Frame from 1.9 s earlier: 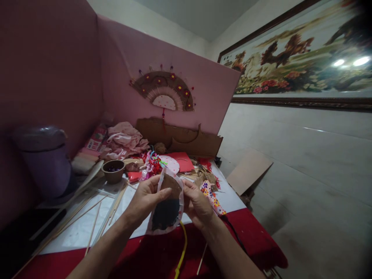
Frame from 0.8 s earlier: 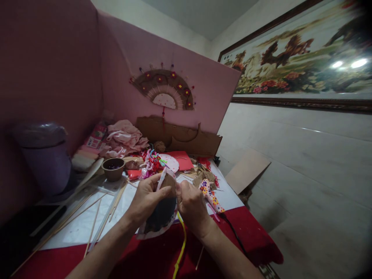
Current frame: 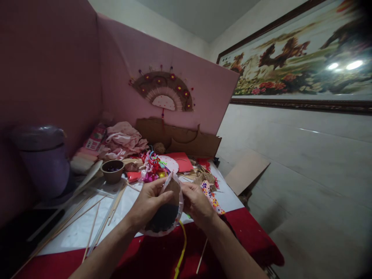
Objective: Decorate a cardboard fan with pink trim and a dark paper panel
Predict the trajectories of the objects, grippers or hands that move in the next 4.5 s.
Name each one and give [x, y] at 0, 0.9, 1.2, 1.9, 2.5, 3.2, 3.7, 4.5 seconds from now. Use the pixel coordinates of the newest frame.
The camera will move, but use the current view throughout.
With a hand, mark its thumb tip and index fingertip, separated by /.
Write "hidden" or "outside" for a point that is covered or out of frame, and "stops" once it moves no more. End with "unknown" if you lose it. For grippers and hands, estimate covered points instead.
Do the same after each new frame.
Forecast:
cardboard fan piece with pink trim and dark panel: [166, 209] [164, 215] [164, 215] [161, 210] [163, 211] [168, 216] [165, 221] [166, 222]
left hand: [176, 193]/[179, 179] [175, 196]/[177, 193] [175, 194]/[177, 190] [169, 186]/[169, 186] [174, 191]/[175, 185] [175, 186]/[178, 190] [173, 185]/[178, 192] [180, 190]/[181, 199]

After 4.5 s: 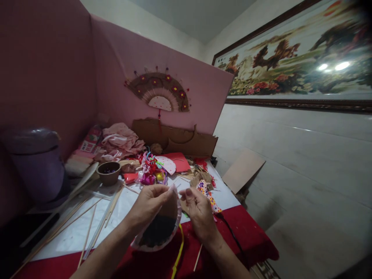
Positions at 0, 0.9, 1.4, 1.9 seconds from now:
left hand: [176, 190]/[177, 199] [178, 194]/[178, 204] [179, 198]/[179, 201] [173, 190]/[174, 190]
right hand: [184, 191]/[180, 202] [176, 188]/[175, 193] [178, 187]/[176, 191] [205, 200]/[208, 195]

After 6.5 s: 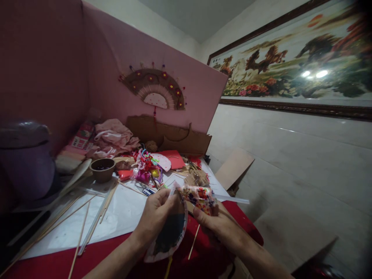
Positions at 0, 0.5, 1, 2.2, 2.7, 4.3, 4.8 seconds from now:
cardboard fan piece with pink trim and dark panel: [170, 225] [171, 226] [171, 226] [172, 227] [172, 227] [170, 223] [171, 217]
floral-patterned hot glue gun: hidden [201, 199] [201, 197] [201, 197] [202, 198] [215, 186] [210, 186]
left hand: [180, 196]/[180, 202] [178, 195]/[180, 201] [180, 195]/[183, 200] [180, 197]/[185, 196] [181, 199]/[185, 199] [176, 191]/[178, 193] [178, 192]/[180, 196]

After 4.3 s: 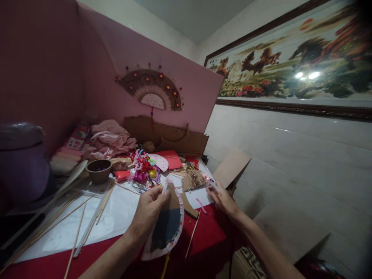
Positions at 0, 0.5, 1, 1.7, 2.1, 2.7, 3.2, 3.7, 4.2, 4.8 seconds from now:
cardboard fan piece with pink trim and dark panel: [166, 222] [167, 216] [150, 209] [147, 218] [147, 218] [147, 220] [145, 223] [148, 215] [150, 216] [147, 219]
floral-patterned hot glue gun: [210, 184] [205, 185] [197, 186] stops
left hand: [171, 191]/[174, 193] [173, 192]/[176, 195] [165, 183]/[158, 185] [162, 193]/[160, 195] [162, 194]/[161, 195] [162, 193]/[159, 195] [160, 193]/[157, 196] unknown
right hand: [206, 186]/[208, 188] [189, 181]/[183, 190] [168, 173]/[166, 183] [161, 183]/[165, 190] [162, 187]/[165, 192] [167, 189]/[165, 192] [164, 194]/[159, 196] [169, 194]/[162, 185] [164, 184]/[164, 192] [163, 186]/[165, 196]

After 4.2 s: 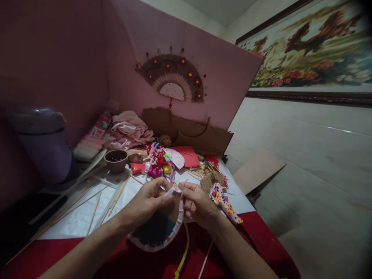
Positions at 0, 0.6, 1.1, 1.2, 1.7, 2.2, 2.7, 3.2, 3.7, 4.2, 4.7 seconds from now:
cardboard fan piece with pink trim and dark panel: [160, 221] [157, 224] [156, 226] [158, 225] [161, 224] [162, 223] [159, 221] [161, 225] [162, 227] [163, 226] [170, 227]
right hand: [179, 186]/[178, 195] [177, 187]/[179, 199] [175, 191]/[176, 200] [179, 188]/[178, 199] [178, 184]/[178, 196] [187, 179]/[177, 192] [176, 187]/[178, 198] [177, 186]/[178, 195] [174, 188]/[177, 196] [176, 186]/[175, 190] [179, 185]/[179, 186]

